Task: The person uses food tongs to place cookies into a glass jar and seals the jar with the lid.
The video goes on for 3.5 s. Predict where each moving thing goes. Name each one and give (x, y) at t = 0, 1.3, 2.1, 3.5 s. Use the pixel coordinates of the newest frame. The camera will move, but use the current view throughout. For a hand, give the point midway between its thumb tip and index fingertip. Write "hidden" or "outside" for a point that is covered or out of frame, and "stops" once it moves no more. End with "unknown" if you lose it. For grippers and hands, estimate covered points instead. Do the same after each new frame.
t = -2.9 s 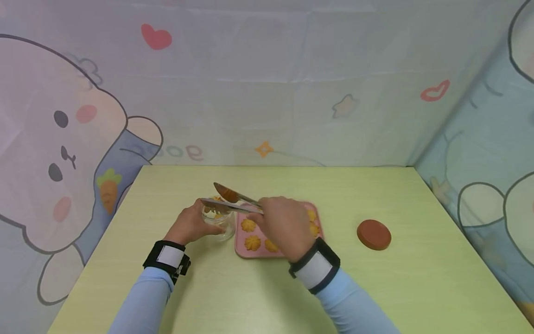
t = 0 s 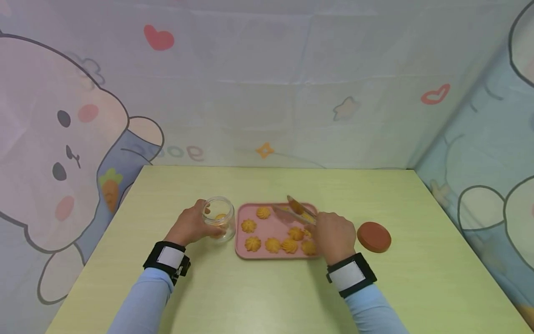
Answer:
metal food tongs: (300, 214) (301, 218) (305, 214) (268, 199)
yellow flower-shaped cookie: (285, 212) (291, 212) (292, 206) (247, 193)
right hand: (316, 228) (319, 232) (322, 229) (290, 214)

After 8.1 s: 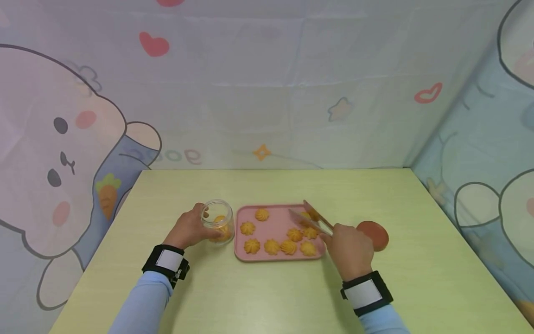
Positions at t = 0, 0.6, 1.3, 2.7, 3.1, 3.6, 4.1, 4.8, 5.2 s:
metal food tongs: (315, 221) (313, 222) (315, 221) (310, 213) (302, 205) (277, 196) (249, 199) (241, 201) (255, 198)
yellow flower-shaped cookie: (309, 217) (308, 214) (307, 213) (297, 204) (289, 197) (261, 191) (232, 194) hidden hidden
right hand: (331, 235) (329, 236) (330, 233) (327, 226) (320, 220) (298, 212) (275, 216) (268, 218) (280, 215)

